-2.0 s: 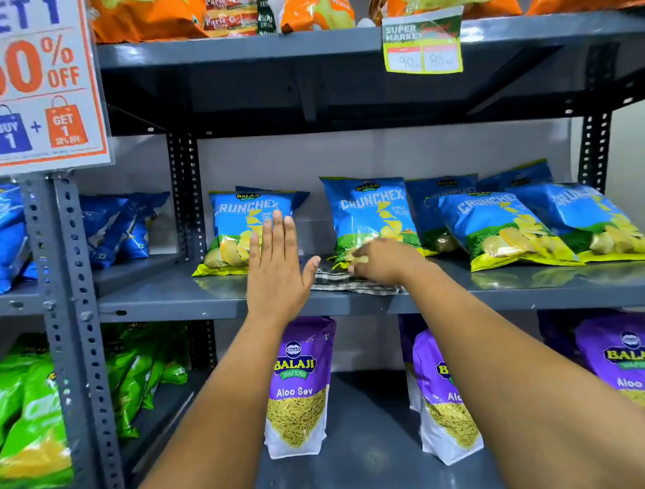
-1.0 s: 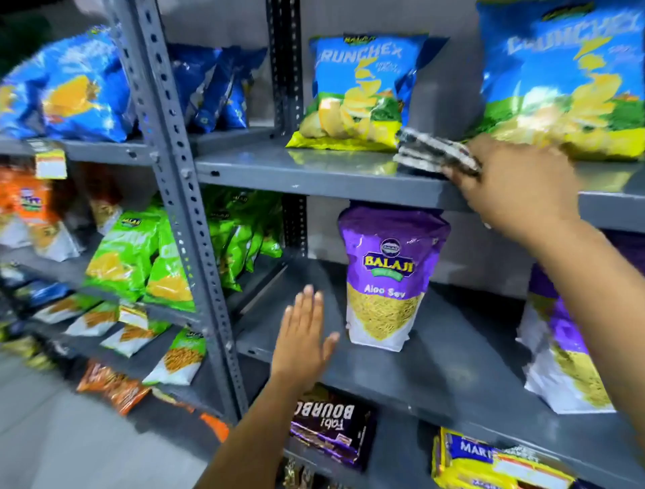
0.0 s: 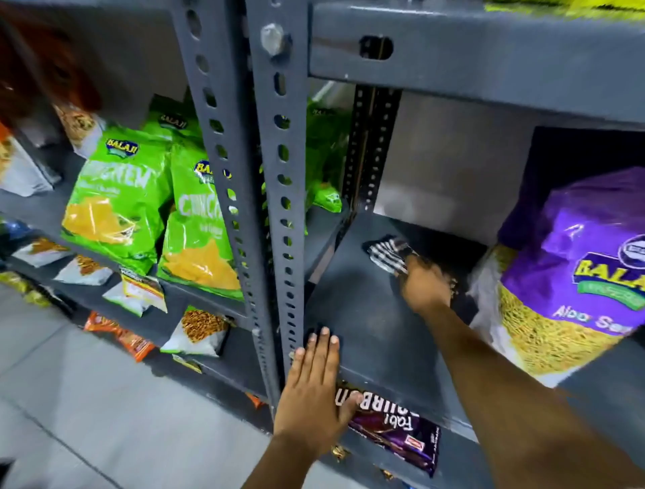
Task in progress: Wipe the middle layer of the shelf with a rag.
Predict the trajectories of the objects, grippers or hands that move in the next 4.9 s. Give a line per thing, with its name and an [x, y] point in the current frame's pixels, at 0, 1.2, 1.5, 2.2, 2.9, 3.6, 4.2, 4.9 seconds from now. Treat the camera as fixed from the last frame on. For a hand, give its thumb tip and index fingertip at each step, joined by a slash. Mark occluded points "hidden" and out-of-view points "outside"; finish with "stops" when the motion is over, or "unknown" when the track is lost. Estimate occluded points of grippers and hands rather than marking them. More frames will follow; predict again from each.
black and white checkered rag: [401, 260] [371, 311] [396, 295] [373, 347] [411, 376] [408, 337] [497, 418] [496, 416]
left hand: [357, 391]/[330, 335] [351, 393]/[327, 336] [321, 326]/[285, 281] [323, 320]/[286, 281] [321, 318]/[285, 277] [390, 358]/[371, 297] [364, 324]/[352, 295] [361, 322]/[353, 294]
right hand: [401, 274]/[409, 258] [365, 321]/[344, 302] [386, 294]/[373, 274] [373, 359]/[344, 343] [402, 376]/[382, 363] [404, 333]/[385, 317] [485, 426]/[482, 385] [498, 429]/[495, 377]

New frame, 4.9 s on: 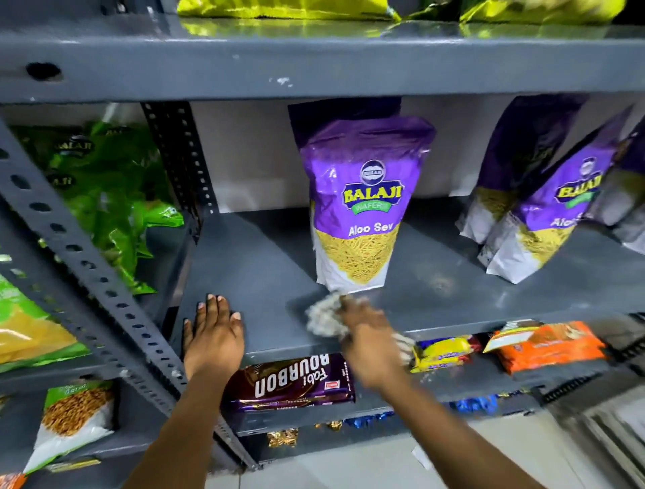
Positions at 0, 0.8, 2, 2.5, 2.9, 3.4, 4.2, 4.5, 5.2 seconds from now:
black and white checkered rag: [348, 324] [431, 230] [409, 244] [439, 274] [455, 305] [458, 295] [498, 310] [574, 317] [619, 305]
left hand: [230, 311]/[216, 291] [320, 294]/[292, 279] [322, 293]/[291, 281] [322, 296]/[294, 282] [321, 296]/[293, 281] [326, 299]/[299, 287] [432, 294]/[418, 273] [435, 292]/[422, 271] [452, 293]/[426, 283]
right hand: [351, 331]/[339, 297] [435, 228]/[420, 217] [412, 251]/[394, 244] [451, 267]/[423, 267] [467, 304]/[436, 302] [471, 288]/[439, 284] [485, 309]/[481, 282] [586, 325]/[583, 313] [612, 304]/[594, 299]

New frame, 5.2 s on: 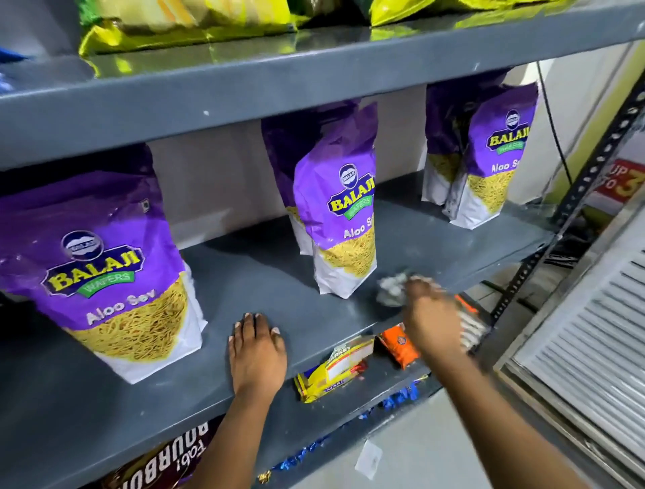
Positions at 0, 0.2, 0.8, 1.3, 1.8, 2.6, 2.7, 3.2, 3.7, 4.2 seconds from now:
black and white checkered rag: [423, 301] [384, 304] [398, 223] [397, 234] [395, 207] [397, 321] [404, 307] [418, 296] [409, 265] [393, 219]
left hand: [272, 335]/[257, 325] [317, 307]/[295, 299] [337, 297]/[306, 305] [330, 298]/[307, 306] [331, 295]/[301, 297] [329, 301]/[305, 309] [330, 298]/[304, 302] [327, 302]/[304, 306] [328, 302]/[304, 306] [330, 299]/[308, 303]
right hand: [413, 304]/[408, 298] [390, 339]/[381, 316] [405, 216]/[394, 203] [392, 245]/[374, 239] [392, 211]/[377, 200] [390, 355]/[376, 337] [402, 337]/[384, 318] [411, 311]/[396, 294] [397, 271]/[382, 251] [378, 220]/[378, 205]

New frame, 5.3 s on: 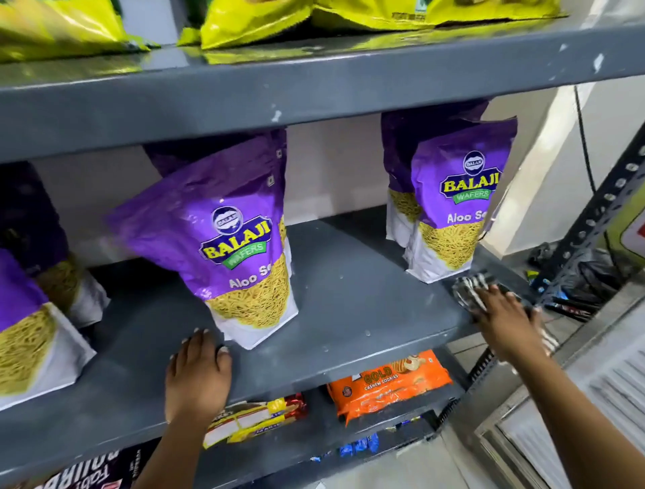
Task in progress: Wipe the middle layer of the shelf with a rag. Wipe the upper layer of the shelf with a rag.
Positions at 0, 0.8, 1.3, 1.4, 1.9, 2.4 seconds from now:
black and white checkered rag: [496, 308] [171, 411] [10, 481] outside outside outside
left hand: [224, 349]/[210, 340] outside outside outside outside unknown
right hand: [478, 306]/[481, 285] [147, 448]/[141, 403] outside outside outside outside

